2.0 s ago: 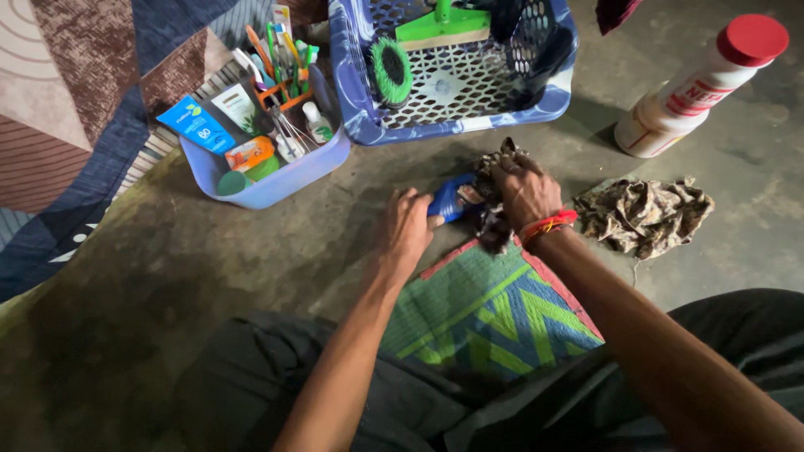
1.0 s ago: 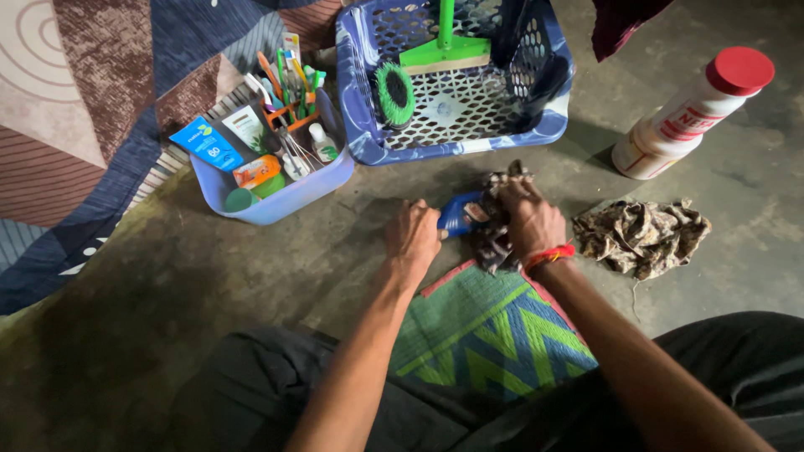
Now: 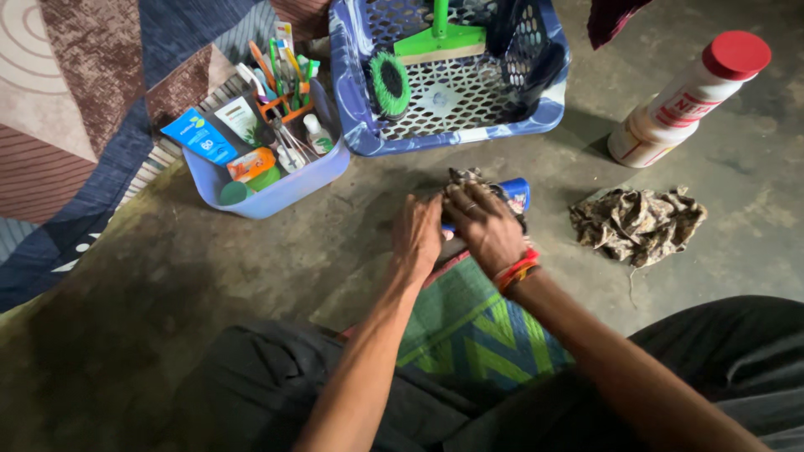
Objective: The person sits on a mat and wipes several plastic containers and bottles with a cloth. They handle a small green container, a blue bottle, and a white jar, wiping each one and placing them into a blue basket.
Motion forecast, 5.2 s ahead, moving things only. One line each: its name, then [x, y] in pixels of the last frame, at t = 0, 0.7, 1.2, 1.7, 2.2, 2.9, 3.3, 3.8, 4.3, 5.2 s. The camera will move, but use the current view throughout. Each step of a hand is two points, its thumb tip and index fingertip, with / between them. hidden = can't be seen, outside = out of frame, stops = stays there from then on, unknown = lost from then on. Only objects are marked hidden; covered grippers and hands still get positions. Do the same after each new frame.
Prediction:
blue cleaner bottle with red cap: [484, 206] [467, 213] [471, 216] [454, 210] [464, 210] stops
dark patterned cloth: [475, 196] [484, 199] [503, 213] [488, 202] [482, 198] [500, 197] [491, 195] [500, 198] [498, 204] [503, 208]
right hand: [459, 225]/[447, 200] [490, 215]/[472, 189] [515, 210]/[498, 195] [467, 221]/[457, 196] [470, 211]/[456, 190] [514, 212]/[493, 180] [506, 216]/[488, 191] [500, 211]/[490, 183] [499, 201]/[492, 185] [513, 205]/[498, 187]

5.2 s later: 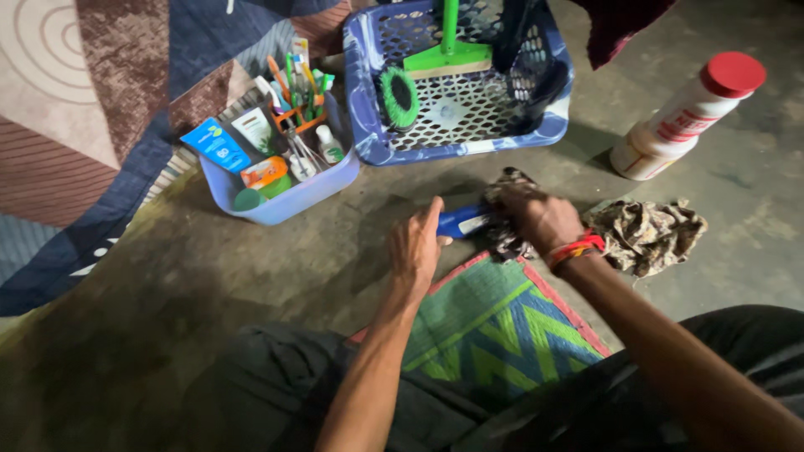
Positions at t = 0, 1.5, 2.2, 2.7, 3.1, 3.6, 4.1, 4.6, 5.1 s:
blue cleaner bottle with red cap: [470, 221] [455, 228] [454, 229] [503, 207] [526, 199] [556, 189] [488, 137] [542, 148] [577, 171]
dark patterned cloth: [507, 216] [492, 216] [488, 227] [544, 200] [563, 164] [589, 126] [528, 193] [568, 146] [638, 109]
left hand: [446, 234]/[440, 202] [438, 241]/[440, 204] [458, 217]/[452, 224] [502, 227]/[498, 184] [520, 173]/[512, 161] [550, 168]/[541, 146] [509, 126]/[469, 117] [582, 150]/[543, 119] [605, 177]/[576, 155]
right hand: [517, 213]/[503, 196] [462, 241]/[459, 214] [497, 243]/[488, 222] [524, 160]/[522, 156] [619, 130]/[594, 113] [598, 119]/[589, 99] [525, 205]/[546, 151] [576, 167]/[577, 139] [639, 115]/[653, 61]

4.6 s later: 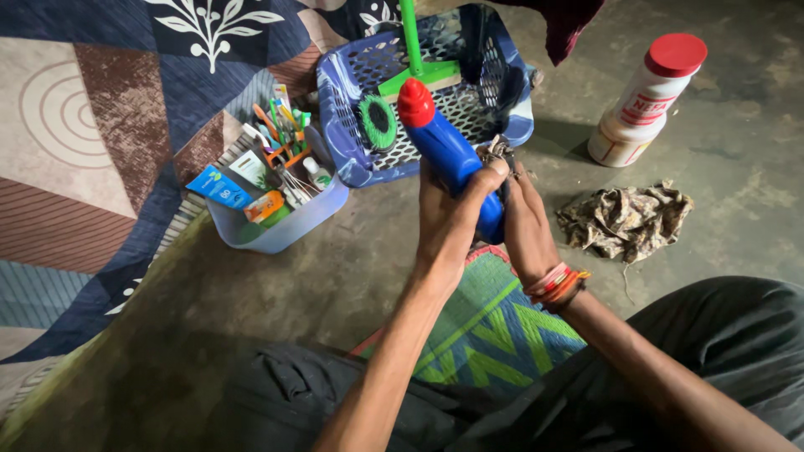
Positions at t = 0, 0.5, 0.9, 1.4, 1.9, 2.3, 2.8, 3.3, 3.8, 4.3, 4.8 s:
blue cleaner bottle with red cap: [460, 168] [499, 184] [460, 195] [442, 208] [437, 194] [439, 210] [440, 222] [467, 196] [483, 202] [404, 138] [424, 152]
dark patterned cloth: [500, 161] [537, 123] [504, 187] [507, 171] [519, 156] [507, 145] [503, 131] [534, 105] [537, 112] [437, 199] [462, 162]
left hand: [488, 167]/[461, 142] [514, 188]/[504, 168] [452, 170]/[468, 185] [448, 187]/[456, 184] [458, 193]/[446, 174] [445, 198]/[452, 186] [447, 197]/[465, 200] [499, 206]/[459, 151] [509, 222]/[465, 171] [394, 121]/[421, 118] [423, 148]/[435, 130]
right hand: [507, 179]/[509, 153] [534, 129]/[545, 79] [524, 183]/[532, 153] [515, 181]/[530, 124] [531, 95]/[537, 92] [480, 145]/[483, 124] [505, 122]/[486, 91] [513, 76]/[522, 63] [511, 82]/[518, 76] [429, 191]/[432, 142] [450, 166]/[479, 93]

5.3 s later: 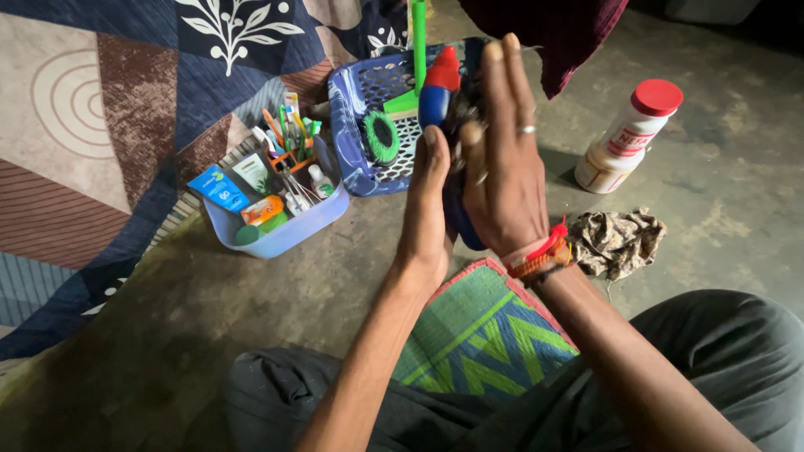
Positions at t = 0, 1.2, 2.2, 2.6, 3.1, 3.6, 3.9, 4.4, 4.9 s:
blue cleaner bottle with red cap: [450, 157] [447, 145] [434, 144] [448, 173] [456, 179] [450, 184] [465, 211] [470, 204] [463, 186]
dark patterned cloth: [470, 119] [478, 141] [469, 174] [479, 146] [483, 146] [464, 155] [466, 122] [497, 114] [480, 133]
left hand: [435, 139]/[442, 110] [430, 143]/[424, 117] [438, 135]/[432, 120] [453, 143]/[453, 130] [455, 147]/[449, 121] [438, 149]/[444, 116] [443, 154]/[453, 120] [454, 168]/[476, 150] [463, 169]/[442, 143]
right hand: [473, 127]/[502, 64] [464, 154]/[480, 100] [458, 191]/[473, 152] [470, 175]/[493, 119] [483, 173]/[492, 122] [463, 175]/[481, 109] [452, 121]/[449, 77] [499, 118]/[486, 104] [493, 115]/[499, 70]

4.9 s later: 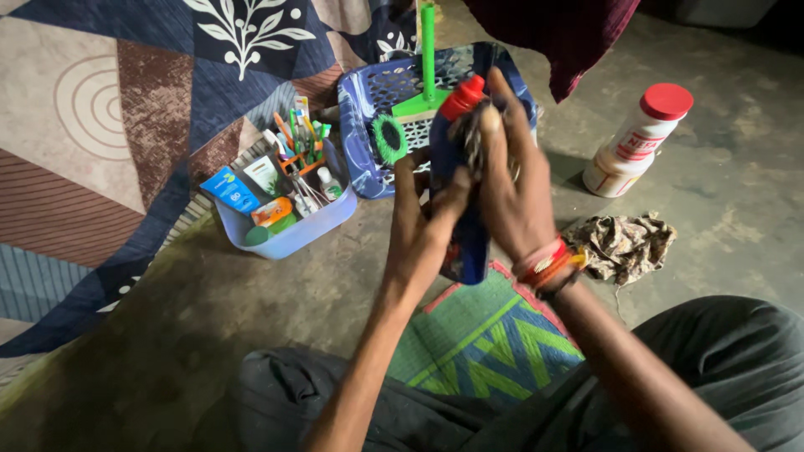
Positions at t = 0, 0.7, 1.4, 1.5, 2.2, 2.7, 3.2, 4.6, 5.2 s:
blue cleaner bottle with red cap: [461, 191] [479, 198] [466, 210] [472, 188] [412, 168] [447, 202] [447, 181] [427, 165] [496, 140]
dark patterned cloth: [477, 138] [493, 102] [487, 129] [537, 165] [459, 206] [483, 238] [478, 200] [471, 187] [525, 195]
left hand: [460, 174]/[441, 148] [460, 171]/[452, 125] [502, 213]/[476, 138] [506, 200]/[469, 123] [365, 141]/[346, 128] [421, 156]/[423, 138] [426, 136]/[430, 118] [388, 113]/[405, 118] [473, 97]/[456, 65]
right hand: [489, 120]/[495, 76] [501, 102]/[543, 40] [482, 106]/[490, 101] [499, 61]/[492, 89] [481, 191]/[462, 175] [477, 199]/[440, 205] [475, 210]/[494, 171] [474, 224]/[470, 175] [524, 165]/[509, 153]

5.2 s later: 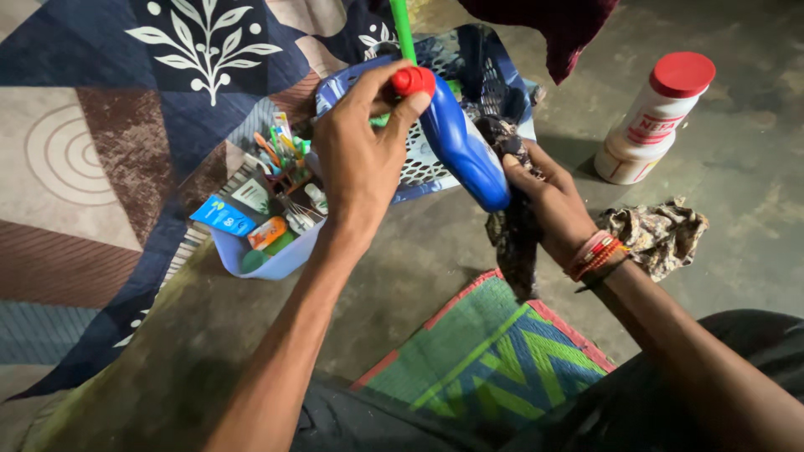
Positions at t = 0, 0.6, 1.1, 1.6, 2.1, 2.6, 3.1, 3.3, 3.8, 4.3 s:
blue cleaner bottle with red cap: [460, 144] [443, 110] [449, 114] [444, 125] [441, 131] [442, 128] [441, 126] [442, 124] [398, 129] [397, 130]
dark patterned cloth: [513, 195] [499, 213] [487, 203] [482, 190] [481, 176] [487, 186] [486, 185] [485, 185] [477, 186] [472, 190]
left hand: [426, 98]/[403, 62] [450, 79]/[428, 61] [454, 90]/[428, 78] [444, 107]/[419, 78] [443, 119]/[420, 86] [437, 114]/[422, 92] [437, 115]/[419, 81] [436, 116]/[421, 88] [392, 120]/[375, 97] [391, 120]/[372, 98]
right hand: [507, 161]/[493, 146] [496, 177]/[486, 170] [488, 176]/[491, 147] [496, 158]/[490, 132] [495, 141]/[486, 122] [500, 153]/[492, 135] [498, 153]/[492, 136] [498, 155]/[490, 138] [488, 158]/[481, 138] [482, 163]/[474, 143]

